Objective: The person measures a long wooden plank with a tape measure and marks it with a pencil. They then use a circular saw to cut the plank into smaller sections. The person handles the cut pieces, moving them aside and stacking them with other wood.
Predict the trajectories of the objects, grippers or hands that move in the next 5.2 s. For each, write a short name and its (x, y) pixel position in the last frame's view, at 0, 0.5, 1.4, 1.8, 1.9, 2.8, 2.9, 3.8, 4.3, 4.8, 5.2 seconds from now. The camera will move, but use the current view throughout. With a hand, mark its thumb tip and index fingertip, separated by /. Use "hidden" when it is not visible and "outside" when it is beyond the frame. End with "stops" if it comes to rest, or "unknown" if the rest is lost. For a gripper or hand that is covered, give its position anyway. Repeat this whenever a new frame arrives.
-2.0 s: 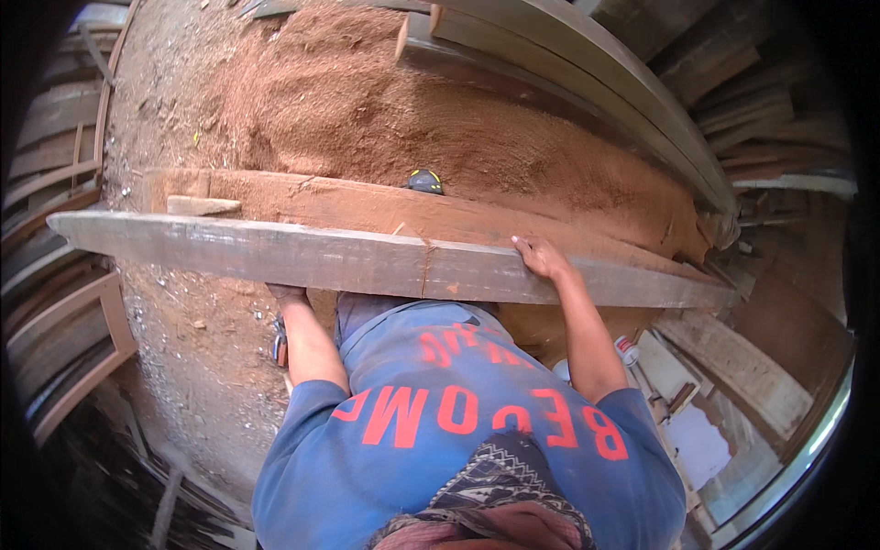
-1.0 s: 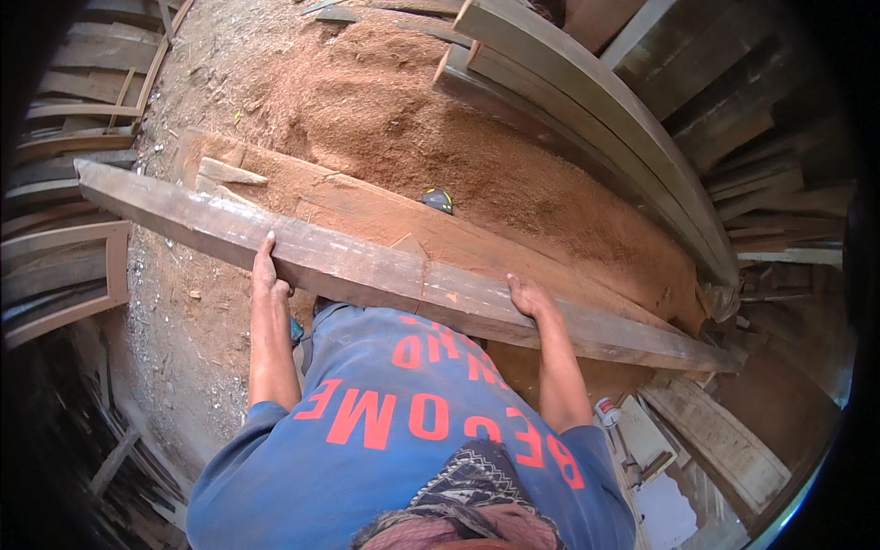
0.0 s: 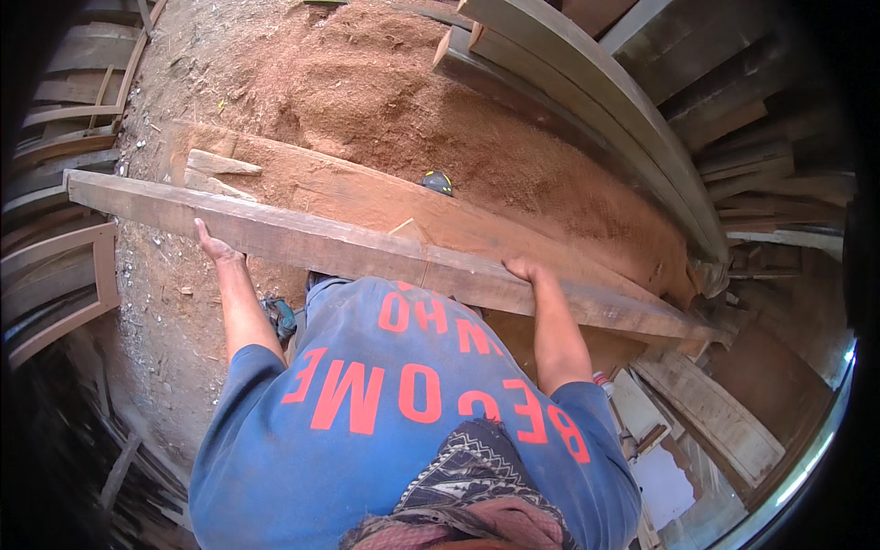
long grey-brown wooden plank with a tapered end: (378, 256) (376, 264) (399, 227) (396, 250) (392, 254) (444, 268) (441, 267) (398, 264) (396, 263) (425, 257) (487, 256)
left hand: (194, 220)/(208, 207) (187, 219)/(201, 212) (238, 204)/(265, 188) (232, 221)/(254, 211) unknown
right hand: (500, 259)/(509, 262) (490, 264)/(496, 267) (513, 224)/(518, 230) (498, 241)/(500, 243) (496, 244)/(499, 248) (485, 245)/(483, 244) (484, 247)/(482, 246) (492, 247)/(498, 253) (492, 250)/(494, 253) (499, 221)/(500, 226) (522, 304)/(524, 304)

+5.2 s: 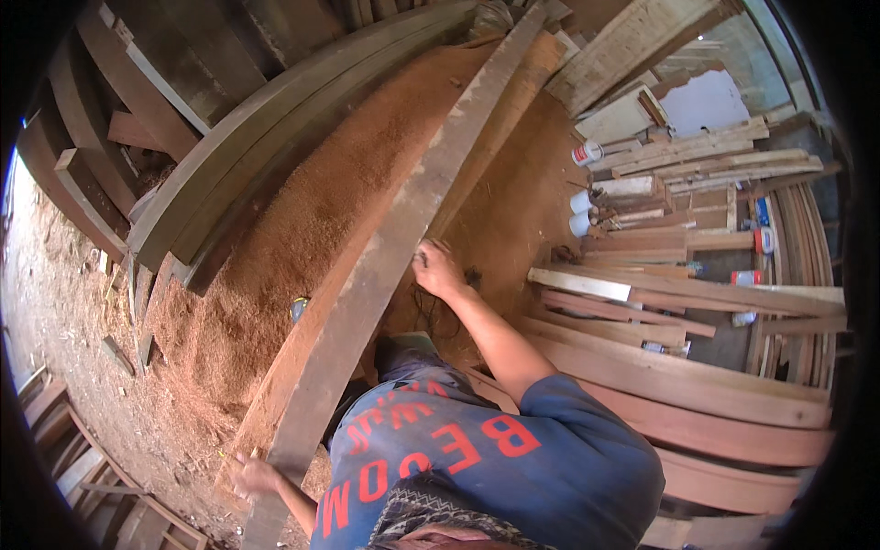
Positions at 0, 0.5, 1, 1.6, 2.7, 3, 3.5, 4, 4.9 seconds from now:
red circular saw: hidden (464, 291) (464, 291) (463, 287) (440, 435) (411, 468) (376, 466) (357, 449) (350, 450)
left hand: (244, 453)/(232, 464) (284, 402)/(276, 402) (254, 429)/(244, 427) (241, 449)/(239, 445) (291, 506)/(248, 483) (288, 505)/(247, 480) (285, 505)/(244, 480) (280, 514)/(245, 487) (281, 514)/(244, 487)
right hand: (419, 259)/(421, 256) (462, 403)/(462, 400) (443, 360)/(444, 359) (448, 305)/(449, 298) (457, 432)/(460, 418) (431, 458)/(432, 443) (388, 446)/(388, 429) (382, 434)/(383, 422) (370, 434)/(368, 418)

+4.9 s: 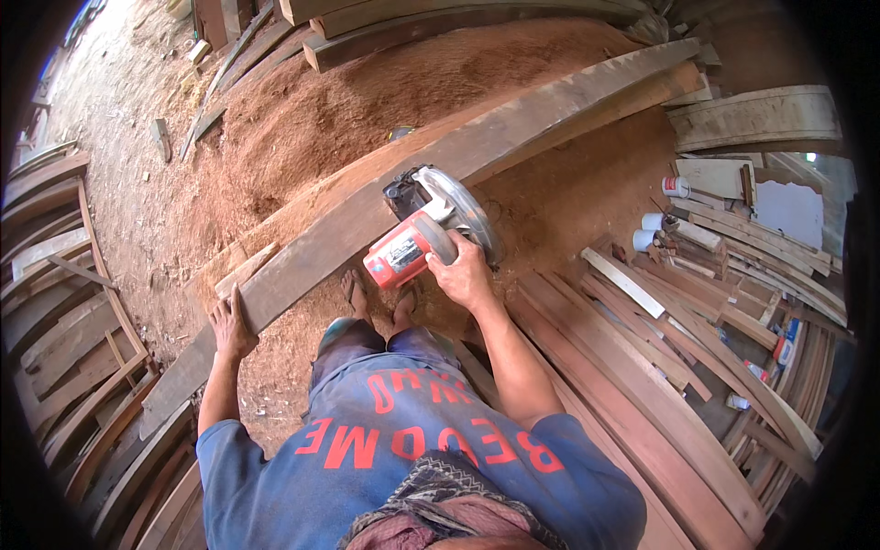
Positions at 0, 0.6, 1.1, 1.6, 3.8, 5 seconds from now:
long grey-brown wooden plank with a tapered end: (364, 220) (364, 220) (364, 220) (364, 220) (280, 256) (313, 238)
red circular saw: (430, 231) (418, 215) (412, 206) (405, 196) (574, 275) (618, 270)
left hand: (249, 334)/(231, 284) (248, 334)/(231, 284) (247, 331)/(231, 283) (246, 331)/(233, 282) (243, 317)/(224, 265) (350, 249)/(328, 208)
right hand: (430, 255)/(436, 240) (419, 237)/(425, 222) (411, 224)/(417, 207) (403, 214)/(410, 196) (589, 289)/(604, 280) (628, 275)/(634, 264)

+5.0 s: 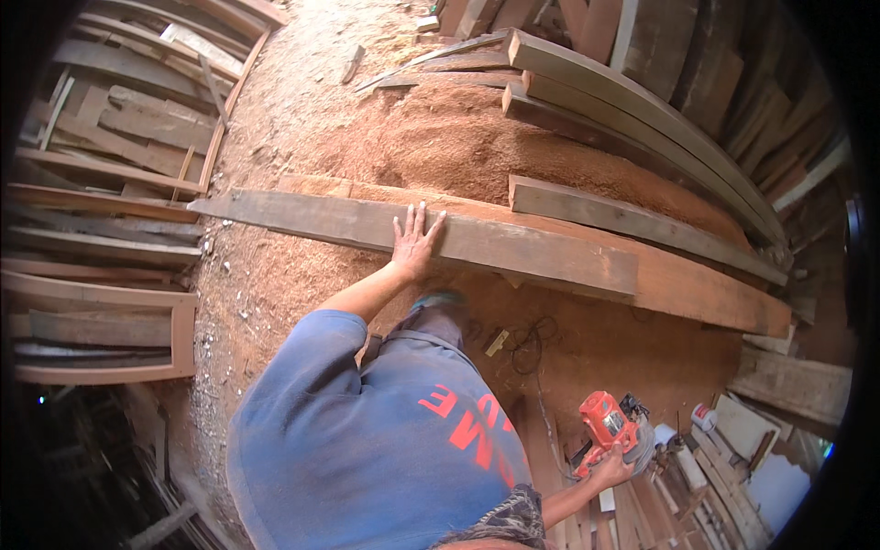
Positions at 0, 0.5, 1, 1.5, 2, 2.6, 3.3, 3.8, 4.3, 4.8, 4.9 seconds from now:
long grey-brown wooden plank with a tapered end: (406, 230) (426, 244) (426, 244) (426, 244) (426, 244) (426, 244) (426, 244) (426, 244) (393, 232) (382, 250) (380, 251)
red circular saw: (615, 430) (624, 423) (618, 438) (636, 418) (639, 388) (642, 358) stops
left hand: (429, 257)/(440, 213) (379, 287)/(364, 248) (453, 200)/(461, 163) (667, 292)/(688, 273) (670, 317)/(681, 290) (671, 320)/(681, 289) (591, 365)/(588, 348) (415, 307)/(402, 299) (376, 279)/(370, 281) (325, 217)/(302, 256) (322, 210)/(296, 252)
right hand: (618, 443)/(629, 438) (628, 435)/(636, 437) (617, 449)/(629, 449) (630, 419)/(633, 421) (632, 379)/(632, 376) (591, 350)/(598, 345) (601, 386)/(601, 381) (522, 267)/(521, 246) (474, 225)/(479, 202) (456, 241)/(457, 228) (456, 243)/(456, 233)

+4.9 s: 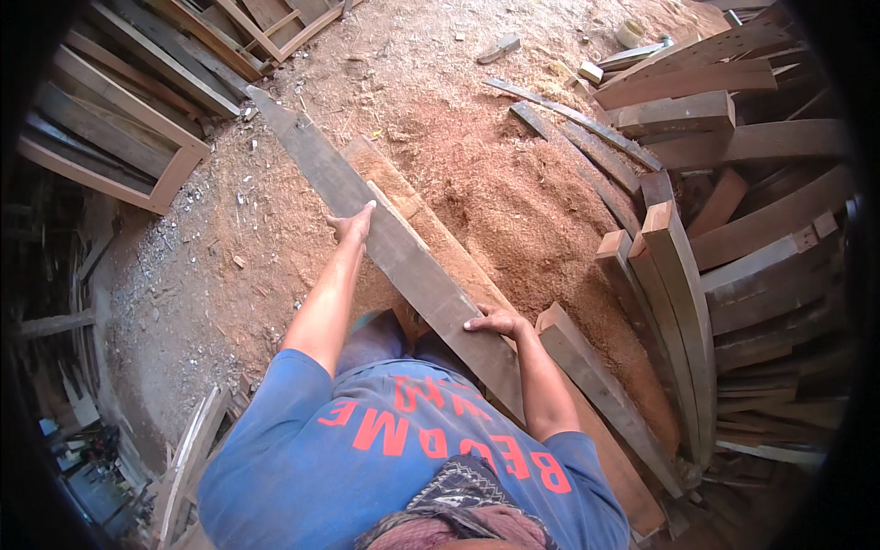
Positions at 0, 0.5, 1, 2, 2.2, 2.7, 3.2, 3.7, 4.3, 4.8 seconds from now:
long grey-brown wooden plank with a tapered end: (399, 252) (389, 274) (379, 289) (273, 126) (285, 71) outside outside outside (733, 70) (755, 133)
left hand: (375, 204)/(325, 218) (364, 211)/(342, 224) (313, 222)/(323, 227) (172, 68)/(189, 64) (200, 12)/(213, 8) outside outside unknown
right hand: (466, 327)/(473, 307) (450, 350)/(471, 316) (407, 358)/(435, 322) (296, 154)/(308, 111) (313, 109)/(334, 70) (353, 29)/(378, 4) outside outside (582, 104)/(601, 125) (364, 123)/(355, 132)

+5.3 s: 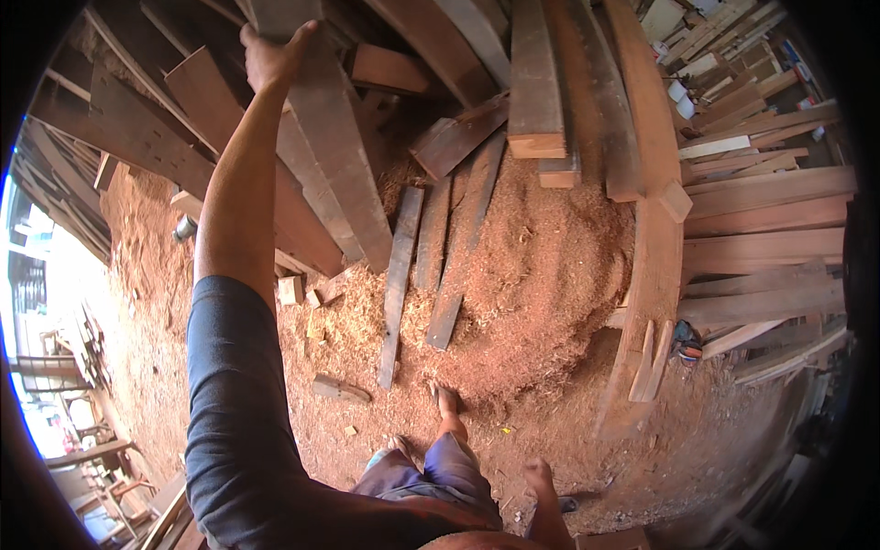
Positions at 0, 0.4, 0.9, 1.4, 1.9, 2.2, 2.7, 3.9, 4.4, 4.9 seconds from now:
long grey-brown wooden plank with a tapered end: (319, 110) (346, 129) (363, 92) (339, 95) (331, 148) (295, 90) stops
thin dark grey wooden slat: (397, 282) (397, 282) (397, 282) (397, 282) (397, 282) (397, 282) (397, 282) (470, 243) (457, 261) (457, 261)
left hand: (317, 27)/(248, 30) (305, 38)/(274, 32) (302, 122)/(305, 105) (265, 169)/(254, 127) (259, 164)/(256, 122) (282, 290)/(273, 261) (318, 449)/(309, 434) (334, 451)/(322, 435) (373, 412)/(361, 397) (495, 412)/(491, 393)
right hand: (518, 467)/(525, 466) (383, 152)/(432, 91) (308, 79)/(355, 21) (288, 100)/(322, 36) (298, 132)/(326, 82) (430, 445)/(445, 437) (402, 366)/(423, 359) (440, 355)/(456, 351) (476, 504)/(479, 503) (516, 511)/(518, 506)

